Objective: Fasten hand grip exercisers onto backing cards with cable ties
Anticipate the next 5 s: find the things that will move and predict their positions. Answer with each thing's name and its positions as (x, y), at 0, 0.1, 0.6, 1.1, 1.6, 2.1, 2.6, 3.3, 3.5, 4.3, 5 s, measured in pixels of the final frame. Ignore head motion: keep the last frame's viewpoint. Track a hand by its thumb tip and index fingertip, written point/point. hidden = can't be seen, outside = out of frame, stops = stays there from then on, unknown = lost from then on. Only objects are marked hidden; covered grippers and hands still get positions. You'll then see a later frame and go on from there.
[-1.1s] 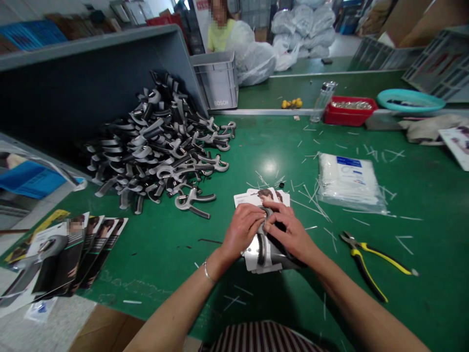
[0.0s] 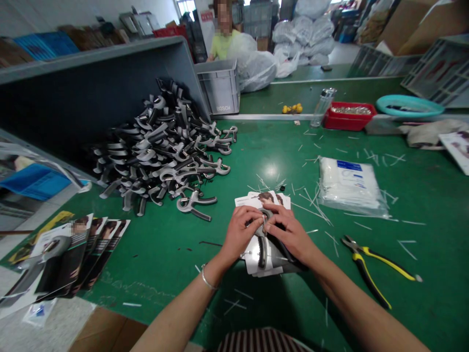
grey and black hand grip: (265, 237) (265, 237) (265, 237) (270, 231) (264, 223) (258, 228) (255, 229) (258, 227) stops
printed backing card: (268, 244) (268, 245) (269, 245) (271, 243) (266, 236) (262, 238) stops
white cable tie: (262, 256) (262, 256) (263, 257) (260, 255) (257, 253) (254, 251) (253, 248) (256, 246) (256, 245) (256, 248) (256, 249)
left hand: (264, 219)/(266, 220) (264, 220)/(266, 221) (265, 224)/(268, 224) (271, 220)/(269, 224) (275, 251)/(274, 248) (248, 253)/(247, 248) (248, 250)/(252, 249) (249, 247)/(253, 246) (249, 247)/(252, 246) (251, 248)/(254, 246) (253, 250)/(251, 248)
right hand: (266, 226)/(266, 230) (266, 225)/(265, 230) (267, 224)/(268, 230) (270, 223)/(266, 213) (270, 222)/(267, 218) (262, 251)/(263, 256) (259, 247)/(256, 248) (261, 243)/(266, 248) (260, 244)/(265, 249) (257, 248)/(260, 253) (267, 252)/(262, 254)

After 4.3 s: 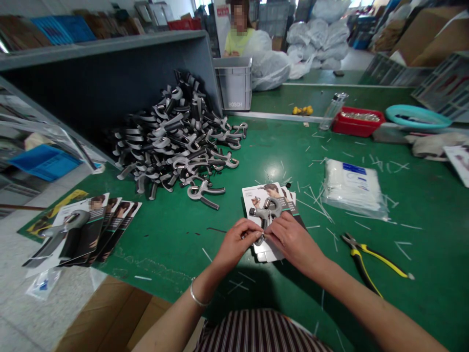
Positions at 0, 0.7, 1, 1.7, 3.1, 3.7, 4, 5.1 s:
grey and black hand grip: (266, 215) (267, 214) (276, 214) (272, 219) (270, 216) (271, 218) (269, 217) (231, 217)
printed backing card: (267, 225) (267, 223) (274, 225) (274, 226) (271, 226) (272, 225) (271, 224) (231, 221)
stack of printed backing cards: (289, 205) (289, 205) (289, 205) (289, 205) (289, 205) (289, 205) (289, 205) (277, 228)
yellow-handled cutting pliers: (363, 254) (363, 254) (363, 254) (372, 252) (293, 231) (285, 239) (282, 235) hidden
white cable tie: (264, 234) (263, 234) (275, 241) hidden hidden hidden hidden hidden
left hand: (259, 233)/(261, 232) (260, 236)/(259, 234) (271, 235)/(276, 226) (266, 230)/(253, 205) (259, 221)/(255, 205) (257, 218)/(257, 204) (257, 217)/(256, 204) (210, 215)/(209, 200)
right hand: (265, 234)/(267, 238) (275, 236)/(270, 238) (284, 250)/(277, 248) (368, 251)/(352, 249) (292, 239)/(294, 248) (287, 248)/(286, 252) (284, 245)/(284, 252) (284, 241)/(276, 219)

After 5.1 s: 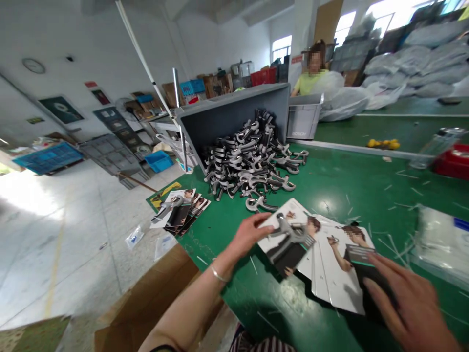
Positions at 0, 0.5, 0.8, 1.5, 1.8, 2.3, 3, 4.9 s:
grey and black hand grip: (291, 237) (189, 214) (179, 203) (196, 210) stops
printed backing card: (289, 240) (189, 217) (181, 206) (198, 212) stops
stack of printed backing cards: (341, 266) (337, 265) (337, 265) (341, 265) (313, 248) (321, 247) (328, 236) (328, 236)
printed backing card: (350, 269) (350, 269) (350, 269) (349, 269) (312, 248) (320, 247) (299, 241) (283, 242)
white cable tie: hidden hidden hidden hidden hidden (381, 254) (370, 267) (296, 235)
left hand: (273, 228)/(270, 215) (191, 221)/(181, 210) (182, 214)/(175, 202) (319, 240)/(307, 224) (307, 248)/(293, 226) (311, 244)/(299, 224) (294, 241)/(286, 227) unknown
right hand: (349, 283)/(342, 255) (245, 302)/(241, 307) (247, 294)/(239, 294) (383, 284)/(388, 266) (329, 264)/(337, 246) (394, 261)/(395, 264) (370, 261)/(359, 266) (287, 235)/(283, 235)

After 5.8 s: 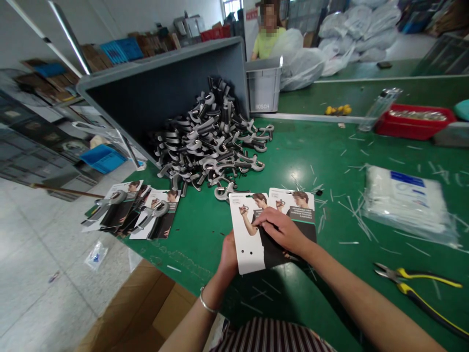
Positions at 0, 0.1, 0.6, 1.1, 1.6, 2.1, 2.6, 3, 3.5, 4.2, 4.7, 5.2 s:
printed backing card: (259, 233) (259, 232) (263, 234) (269, 234) (272, 225) (284, 243) (277, 247) (277, 247) (278, 243) (273, 237) (278, 238) (280, 243)
white cable tie: (256, 226) (255, 226) (262, 222) (267, 227) hidden hidden hidden hidden hidden hidden hidden hidden
white cable tie: hidden hidden hidden (354, 209) (360, 210) (339, 221) (308, 235) (286, 241) (295, 205) (270, 213) (258, 219) (259, 218)
left hand: (251, 237)/(251, 238) (250, 236)/(249, 238) (238, 227)/(242, 221) (264, 227)/(263, 215) (247, 228)/(245, 217) (256, 218)/(255, 214) (284, 224)/(291, 215) (292, 234)/(290, 234) (246, 223)/(246, 220) (258, 222)/(255, 214) (247, 243)/(249, 238) (257, 231)/(257, 222)
right hand: (263, 223)/(255, 226) (263, 224)/(255, 228) (264, 219)/(263, 221) (355, 217)/(352, 217) (360, 215)/(361, 221) (343, 219)/(343, 225) (317, 249)/(314, 252) (287, 246)/(287, 247) (283, 210)/(284, 212) (263, 213)/(261, 215) (260, 218)/(257, 218) (263, 218)/(259, 217)

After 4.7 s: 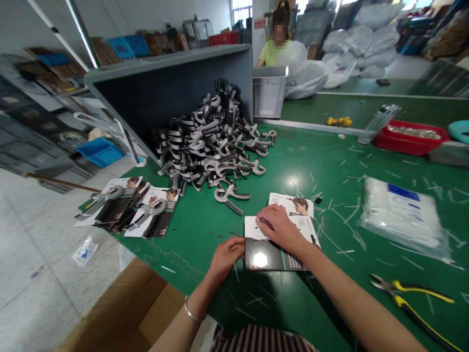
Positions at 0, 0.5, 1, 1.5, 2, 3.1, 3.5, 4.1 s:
printed backing card: (278, 244) (281, 249) (279, 250) (279, 252) (278, 252) (279, 230) (281, 230) (289, 240)
grey and black hand grip: (253, 168) (253, 168) (253, 168) (253, 168) (253, 168) (253, 168) (256, 171) (278, 225)
white cable tie: hidden hidden hidden hidden hidden (277, 228) (285, 235) hidden
white cable tie: (259, 224) (259, 223) (256, 233) (256, 234) (255, 233) (271, 241) (279, 250) (278, 252)
left hand: (246, 248)/(248, 242) (257, 235)/(256, 226) (255, 236)/(258, 227) (255, 236)/(257, 228) (253, 238)/(258, 231) (266, 235)/(263, 231) (263, 250)/(262, 239) (271, 228)/(275, 221)
right hand: (260, 223)/(258, 223) (264, 223)/(260, 221) (261, 233)/(259, 230) (260, 236)/(256, 231) (260, 234)/(254, 231) (263, 171)/(261, 169) (255, 169)/(256, 173) (294, 232)/(286, 235)

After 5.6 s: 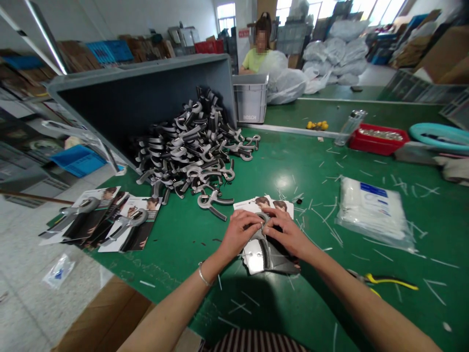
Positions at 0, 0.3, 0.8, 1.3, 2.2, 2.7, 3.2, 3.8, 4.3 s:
printed backing card: (267, 243) (267, 244) (264, 231) (259, 235) (258, 232) (258, 227) (258, 232) (255, 235) (258, 236)
grey and black hand grip: (265, 236) (265, 235) (264, 221) (257, 231) (256, 227) (257, 225) (257, 228) stops
white cable tie: (258, 257) (258, 257) (259, 256) (260, 255) (252, 242) (252, 246) stops
left hand: (262, 225)/(265, 225) (263, 225)/(263, 228) (271, 242)/(270, 243) (260, 259)/(244, 240) (249, 242)/(249, 246) unknown
right hand: (264, 229)/(265, 233) (265, 233)/(265, 235) (267, 223)/(263, 211) (271, 250)/(266, 248) (260, 243)/(258, 244) (257, 244)/(258, 247) (257, 243)/(257, 250) (253, 251)/(253, 253) (256, 250)/(255, 251)

